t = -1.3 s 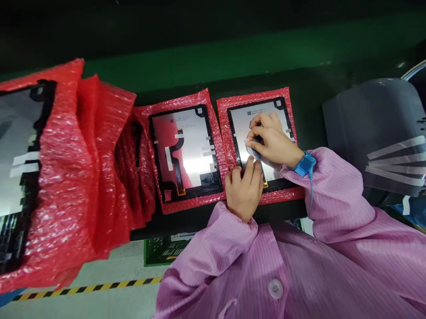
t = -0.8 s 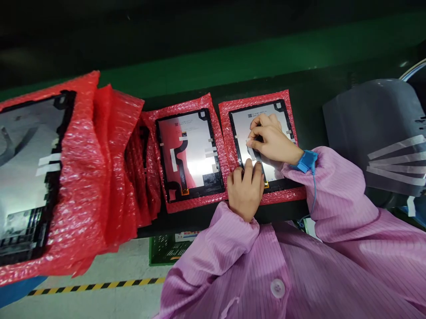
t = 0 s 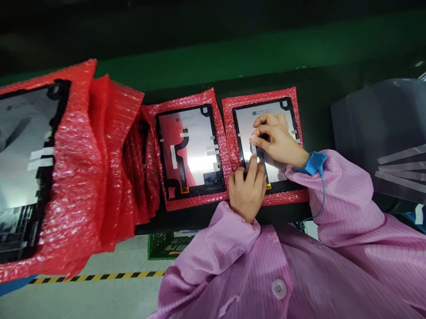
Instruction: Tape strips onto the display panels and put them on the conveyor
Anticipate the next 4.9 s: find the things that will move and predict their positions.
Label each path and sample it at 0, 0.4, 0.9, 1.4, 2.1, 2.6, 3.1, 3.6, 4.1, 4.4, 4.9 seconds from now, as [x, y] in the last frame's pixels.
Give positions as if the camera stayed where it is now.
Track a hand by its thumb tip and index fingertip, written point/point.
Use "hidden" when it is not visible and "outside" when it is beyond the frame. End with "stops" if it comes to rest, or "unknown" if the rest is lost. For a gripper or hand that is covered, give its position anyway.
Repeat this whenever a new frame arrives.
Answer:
white tape strip: [254, 148] [254, 150] hidden hidden hidden hidden hidden hidden hidden hidden [174, 144]
short white tape strip: hidden hidden hidden hidden hidden hidden hidden [279, 120] [267, 128] stops
left hand: [261, 174]/[261, 163] [262, 175]/[262, 163] [268, 165]/[263, 152] [272, 161]/[266, 142] [273, 161]/[267, 144] [272, 160]/[265, 142] [271, 161]/[266, 143] [273, 157]/[267, 136] [273, 156]/[267, 137] [274, 157]/[268, 138] [257, 163]/[255, 147]
right hand: [248, 137]/[254, 142] [249, 141]/[253, 140] [379, 211]/[364, 203] outside outside outside unknown

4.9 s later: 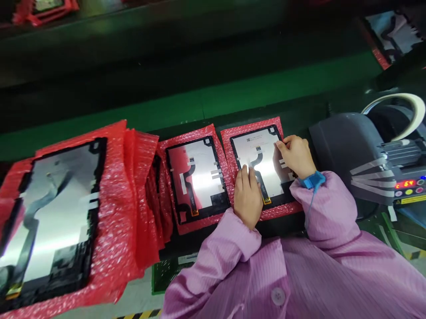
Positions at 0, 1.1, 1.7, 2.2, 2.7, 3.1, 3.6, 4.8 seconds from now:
display panel on red bubble wrap: [262, 167] [201, 171] [197, 173] stops
display panel on red bubble wrap: [396, 35] [396, 35] [396, 35] [321, 65] [281, 46] [259, 163] [263, 165] [263, 165]
white tape strip: hidden hidden hidden hidden [367, 209] [377, 203] [355, 250] [252, 171]
left hand: [256, 182]/[252, 168] [178, 191]/[166, 172] [343, 52]/[332, 58] [352, 31]/[338, 37] [312, 37]/[314, 11] [263, 182]/[247, 173] [257, 191]/[258, 181] [254, 193]/[259, 180]
right hand: [278, 143]/[283, 145] [223, 154]/[221, 149] [286, 181]/[279, 183] [277, 191]/[275, 185] [286, 186]/[283, 186] [411, 237]/[382, 226] [391, 255]/[371, 246] [243, 164]/[250, 161]

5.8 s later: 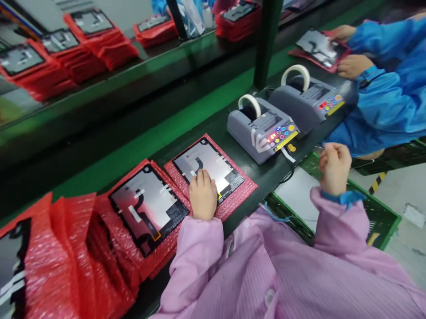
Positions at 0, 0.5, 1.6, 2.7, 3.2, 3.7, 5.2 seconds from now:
display panel on red bubble wrap: [208, 172] [208, 172] [208, 172] [209, 170] [214, 167] [153, 181] [157, 205]
left hand: [212, 180]/[206, 170] [213, 180]/[206, 170] [212, 180]/[207, 171] [211, 202]/[208, 185] [196, 204]/[183, 194] [100, 244]/[104, 221] [139, 238]/[111, 234]
right hand: [326, 146]/[327, 151] [305, 149]/[306, 144] [310, 175]/[297, 169] [213, 170]/[223, 167] [224, 167]/[224, 158] [165, 178]/[172, 166] unknown

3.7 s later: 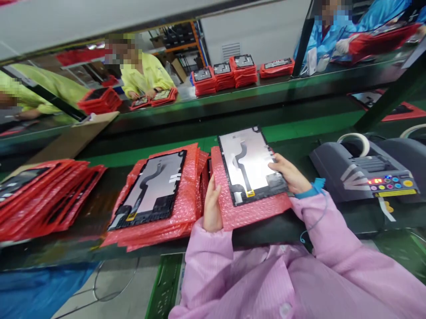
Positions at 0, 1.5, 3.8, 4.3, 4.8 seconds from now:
display panel on red bubble wrap: [252, 165] [231, 182] stops
display panel on red bubble wrap: outside outside hidden hidden [303, 107]
left hand: [221, 183]/[218, 172] [216, 196]/[204, 183] [217, 203]/[214, 189] [214, 196]/[213, 188] [228, 201]/[227, 191]

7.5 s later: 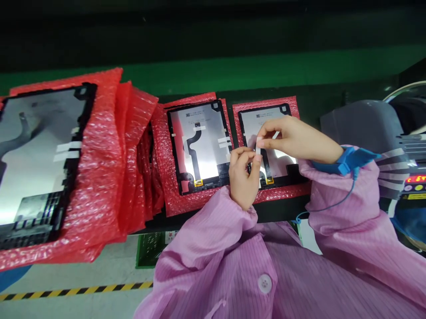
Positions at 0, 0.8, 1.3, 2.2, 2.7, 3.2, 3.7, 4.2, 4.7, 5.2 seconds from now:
short white tape strip: hidden hidden hidden outside [302, 156] [268, 127] stops
left hand: [259, 155]/[259, 156] [273, 175]/[268, 164] [274, 175]/[269, 165] [280, 156]/[273, 142] stops
right hand: [256, 146]/[261, 139] [256, 143]/[257, 144] [254, 143]/[258, 139] outside [313, 162]/[314, 163] [270, 128]/[271, 134] [270, 128]/[269, 134] [271, 127]/[272, 133] [271, 128]/[269, 133] [280, 126]/[292, 128]

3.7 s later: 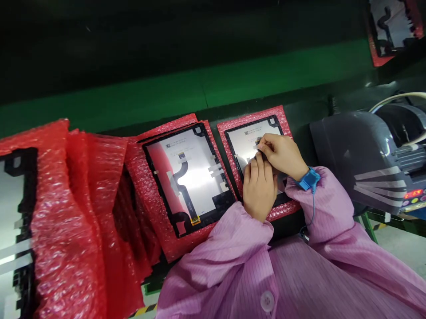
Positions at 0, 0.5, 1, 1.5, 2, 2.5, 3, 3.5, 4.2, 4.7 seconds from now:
display panel on red bubble wrap: [258, 160] [258, 160] [258, 160] [258, 160] [263, 163] [261, 174] [183, 187] [176, 182] stops
display panel on red bubble wrap: [393, 25] [393, 25] [393, 25] [393, 25] [393, 25] [393, 25] [393, 25] [374, 32] [315, 53] [275, 157]
left hand: [274, 173]/[265, 158] [274, 173]/[266, 160] [274, 173]/[264, 157] [273, 174]/[266, 159] [259, 184]/[254, 163] [232, 242]/[208, 200] [158, 221]/[144, 209] [236, 232]/[242, 210] [292, 47]/[284, 57] [263, 174]/[253, 164]
right hand: [260, 145]/[260, 150] [262, 145]/[263, 150] [262, 145]/[260, 150] [270, 140]/[282, 139] [280, 136]/[285, 141] [300, 153]/[316, 111] [211, 136]/[211, 125] unknown

